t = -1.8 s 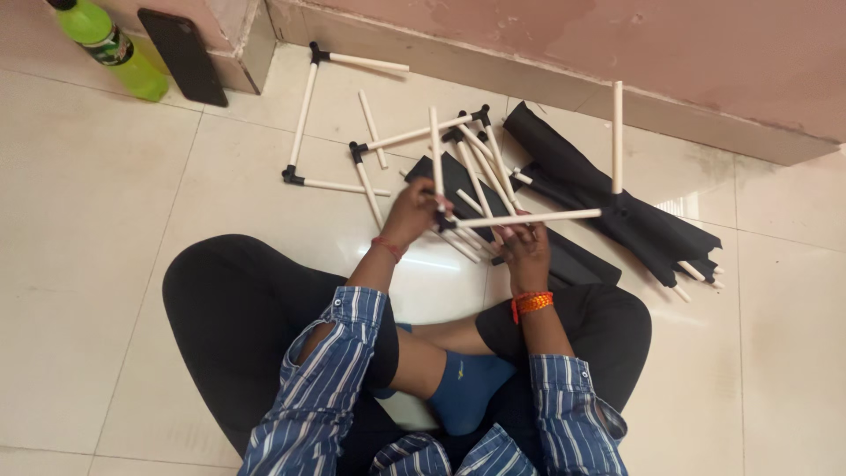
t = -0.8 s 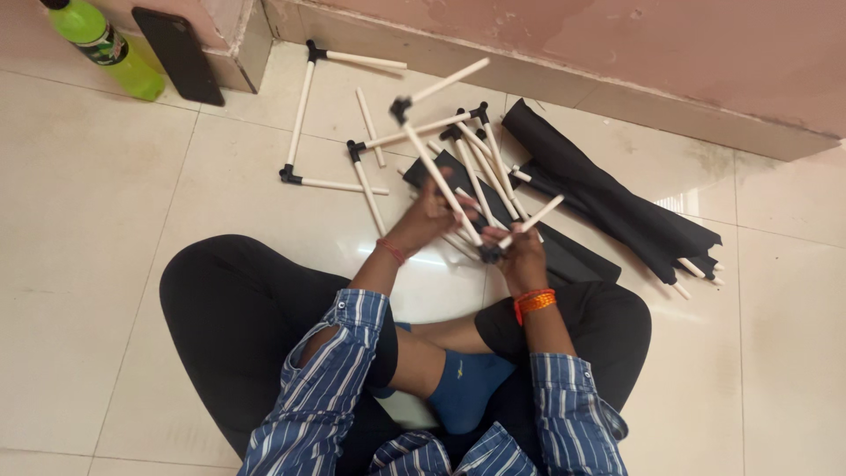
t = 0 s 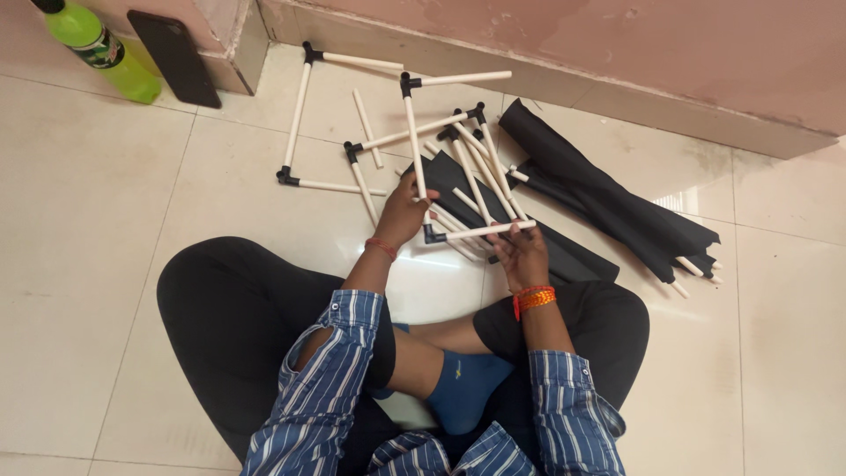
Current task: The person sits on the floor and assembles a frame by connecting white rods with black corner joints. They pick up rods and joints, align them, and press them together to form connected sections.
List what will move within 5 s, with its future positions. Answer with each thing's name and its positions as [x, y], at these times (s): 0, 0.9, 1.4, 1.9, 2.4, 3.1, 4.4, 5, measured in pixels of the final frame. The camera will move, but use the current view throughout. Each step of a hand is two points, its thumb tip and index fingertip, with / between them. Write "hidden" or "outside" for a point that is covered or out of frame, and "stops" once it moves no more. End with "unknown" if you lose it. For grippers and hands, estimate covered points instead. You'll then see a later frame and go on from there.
U-shaped white rod frame with black joints: [419, 161] [424, 149] [299, 120] [273, 119] [272, 132] stops
long white rod: [415, 131] [415, 131] [415, 131] [415, 131] [415, 131] [455, 161] [467, 193] [489, 215]
short white rod: [366, 196] [366, 196] [366, 196] [366, 196] [384, 248] [387, 204] [393, 182] [435, 143]
short white rod: [497, 161] [497, 161] [497, 161] [497, 161] [497, 161] [494, 229] [481, 269] [543, 228]
black corner joint: [352, 151] [352, 151] [352, 151] [352, 151] [352, 151] [394, 123] [394, 140] [406, 169]
black corner joint: [476, 112] [476, 112] [476, 112] [476, 112] [476, 112] [512, 195] [528, 246] [569, 267]
white rod with black joints at both ends: [473, 188] [473, 188] [473, 188] [473, 188] [475, 212] [461, 205] stops
left hand: [426, 201]/[423, 172] [439, 222]/[451, 218] [308, 188]/[323, 188] [307, 187]/[310, 188] [377, 212]/[361, 164] [386, 161]/[381, 132] [392, 154]/[402, 139] [395, 168]/[409, 162]
right hand: [515, 225]/[514, 222] [502, 229]/[503, 224] [520, 236]/[522, 228] [526, 237]/[538, 220] [474, 261]/[492, 232] [507, 231]/[548, 214] [554, 233]/[504, 232] [593, 268]/[555, 266]

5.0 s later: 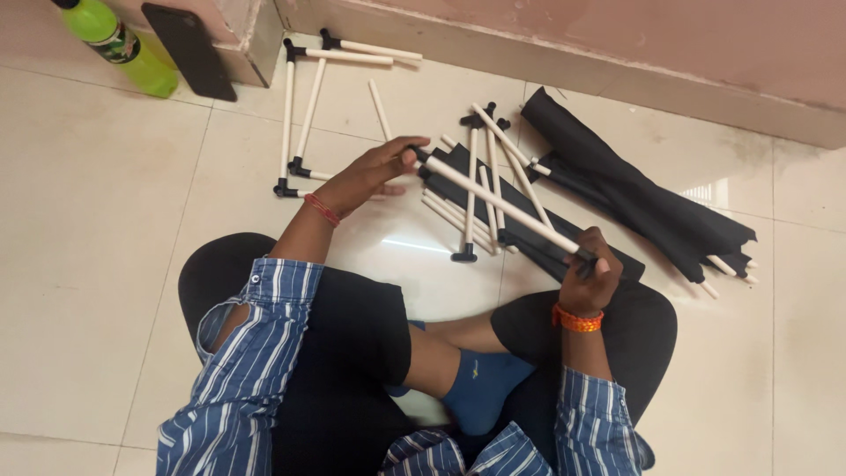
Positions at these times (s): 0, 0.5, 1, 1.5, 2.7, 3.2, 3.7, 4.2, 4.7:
long white rod: [502, 205] [486, 210] [482, 241] [488, 237] [484, 201] [483, 201] [480, 203] [490, 193] [481, 196]
short white rod: [416, 114] [447, 89] [443, 134] [422, 143] [407, 201] [381, 249] [373, 250] hidden hidden
short white rod: [563, 221] [623, 181] [620, 215] [640, 247] [533, 304] [533, 306] [530, 310] [536, 305] [529, 304]
black corner joint: [418, 157] [410, 166] [410, 190] [410, 214] [401, 167] [406, 175] [405, 170] [418, 158] [407, 159]
black corner joint: [587, 259] [564, 243] [555, 266] [567, 253] [575, 236] [569, 236] [566, 240] [569, 234] [557, 231]
left hand: [407, 157]/[422, 151] [404, 169]/[410, 131] [437, 169]/[434, 167] [436, 183]/[430, 186] [395, 138]/[415, 178] [410, 198]/[413, 175] [423, 168]/[409, 169] [426, 162]/[417, 155] [426, 163]/[410, 156]
right hand: [611, 260]/[572, 258] [591, 224]/[581, 214] [576, 228]/[571, 246] [635, 276]/[582, 261] [566, 221]/[564, 226] [558, 220]/[555, 228] [547, 221]/[547, 227] [556, 213]/[550, 225] [542, 215]/[539, 229]

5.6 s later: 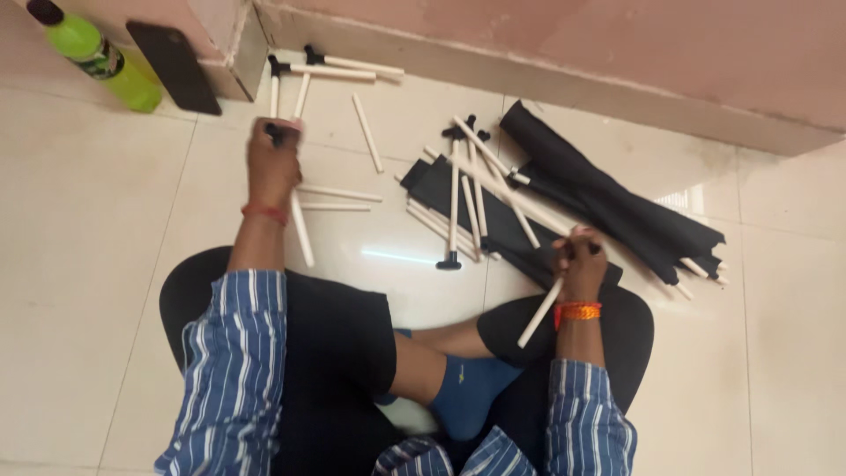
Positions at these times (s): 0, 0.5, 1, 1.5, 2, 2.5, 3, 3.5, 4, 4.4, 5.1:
long white rod: [509, 196] [439, 198] [435, 177] [424, 175] [396, 255] stops
short white rod: [299, 225] [380, 256] [405, 246] [398, 252] [371, 261] [389, 259] [373, 246] [346, 224] stops
short white rod: [543, 309] [509, 307] [493, 307] [483, 310] [489, 305] [496, 288] [492, 280] [482, 279] [474, 258] [467, 276] [455, 307]
black corner joint: [276, 132] [400, 180] [412, 183] [414, 192] [415, 184] [427, 193] [449, 224] hidden hidden hidden hidden
black corner joint: [587, 247] [509, 247] [511, 238] [492, 237] [494, 239] [507, 228] [520, 235] [483, 234] [461, 237] [451, 239] [435, 243]
left hand: [307, 120]/[298, 131] [430, 187]/[425, 152] [440, 180]/[436, 168] [433, 183]/[428, 179] [428, 194]/[417, 183] [430, 200]/[433, 185] [442, 216]/[450, 215] [474, 264]/[485, 218] [472, 234]/[457, 235] [463, 219]/[444, 216] [453, 230]/[429, 227]
right hand: [577, 226]/[575, 232] [514, 228]/[509, 236] [506, 226]/[499, 232] [484, 230]/[477, 238] [499, 242]/[499, 234] [515, 228]/[501, 218] [525, 245]/[510, 226] [479, 244]/[479, 233] [465, 246]/[466, 240] [459, 237]/[458, 254] [438, 250]/[444, 281]

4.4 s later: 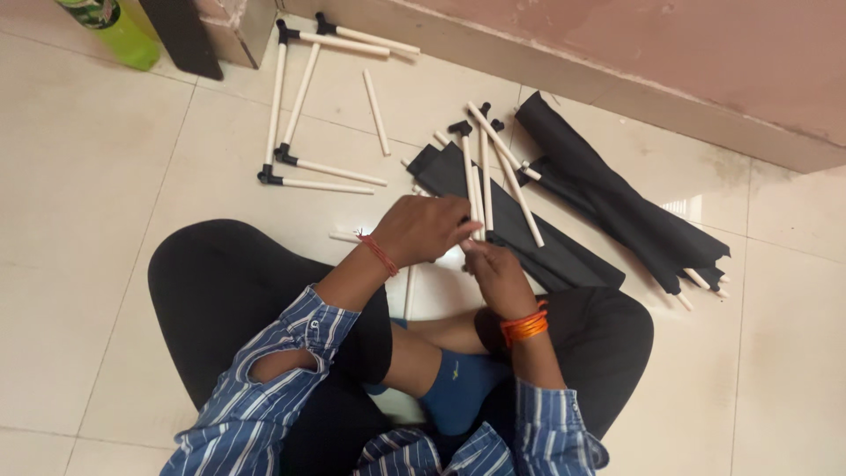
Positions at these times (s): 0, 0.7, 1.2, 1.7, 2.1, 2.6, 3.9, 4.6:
short white rod: [475, 281] [460, 312] [477, 293] [492, 277] [512, 273] [499, 273] [498, 279] [472, 293]
black corner joint: [462, 242] [444, 245] [341, 114] [482, 242] [491, 243] [468, 219] [482, 251] [469, 224]
left hand: [479, 226]/[458, 220] [465, 234]/[439, 228] [340, 113]/[340, 109] [476, 246]/[496, 227] [461, 235]/[462, 213] [463, 230]/[465, 206] [487, 258]/[484, 241] [466, 227]/[468, 214]
right hand: [470, 241]/[466, 257] [447, 251]/[450, 284] [477, 276]/[469, 297] [490, 252]/[493, 242] [493, 258]/[497, 246] [483, 259]/[500, 232] [491, 259]/[492, 242] [474, 261]/[474, 237]

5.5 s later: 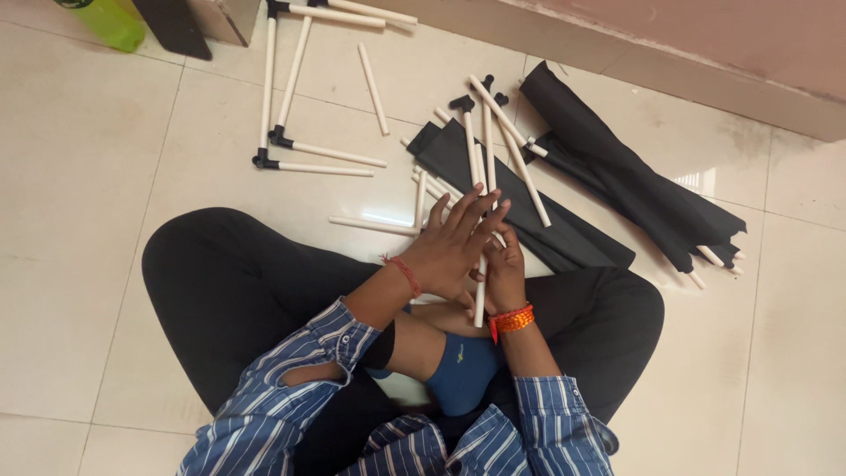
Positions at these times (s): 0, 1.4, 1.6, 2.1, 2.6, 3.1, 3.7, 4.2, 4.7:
short white rod: [374, 226] [374, 226] [373, 222] [396, 249] [400, 240] [415, 249] [451, 209] [441, 228] [448, 198]
short white rod: [481, 274] [492, 265] [485, 264] [493, 258] [482, 269] [505, 270] [508, 249] [514, 246] [521, 237]
black corner joint: hidden [436, 233] [445, 235] [475, 240] [471, 248] [493, 242] [446, 259] [389, 281] [389, 281]
black corner joint: [489, 212] [515, 205] [503, 202] [526, 200] [488, 207] [532, 208] [505, 212] [542, 188] [568, 185]
left hand: [476, 308]/[503, 203] [429, 231]/[428, 209] [439, 232]/[437, 229] [457, 239]/[460, 226] [475, 237]/[483, 216] [490, 250]/[479, 238] [469, 209]/[465, 201] [462, 209]/[459, 196] [461, 205]/[467, 193]
right hand: [485, 241]/[487, 223] [510, 226]/[499, 216] [489, 229]/[484, 221] [501, 228]/[505, 219] [486, 227]/[482, 229] [512, 224]/[508, 233] [510, 228]/[505, 224] [534, 219]/[515, 209] [525, 227]/[548, 193]

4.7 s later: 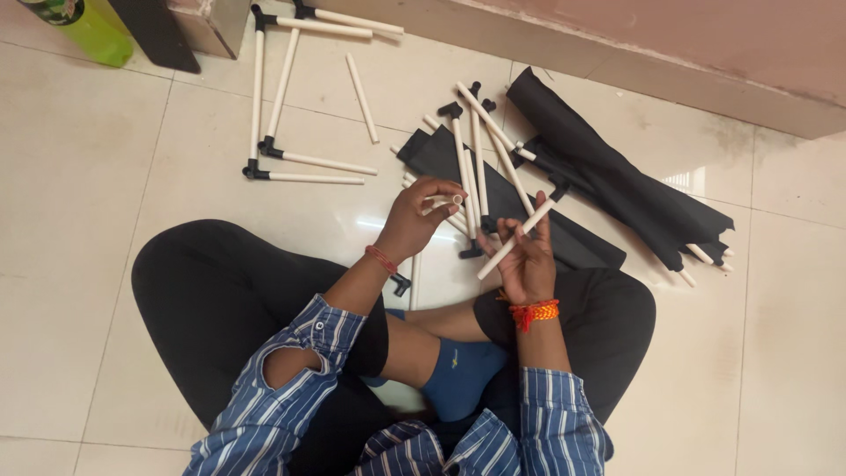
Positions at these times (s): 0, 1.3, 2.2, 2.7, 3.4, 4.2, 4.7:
long white rod: [416, 260] [417, 243] [444, 201] [447, 187] [445, 188] [456, 197] [444, 235]
short white rod: [443, 202] [366, 257] hidden hidden hidden hidden hidden
short white rod: [516, 239] [496, 257] [507, 237] [521, 209] [508, 224] [502, 265] [487, 280]
black corner joint: [559, 186] [527, 204] [542, 204] [565, 237] [547, 222] [545, 226] [521, 219]
left hand: [456, 209]/[461, 197] [426, 247]/[412, 235] [438, 209]/[457, 189] [445, 195]/[447, 178] [441, 199]/[450, 181] [460, 210]/[461, 195] [447, 233]/[446, 211]
right hand: [519, 229]/[540, 195] [511, 231]/[508, 223] [522, 228]/[530, 215] [540, 223]/[545, 208] [538, 228]/[533, 217] [547, 238]/[540, 206] [541, 226]/[502, 212]

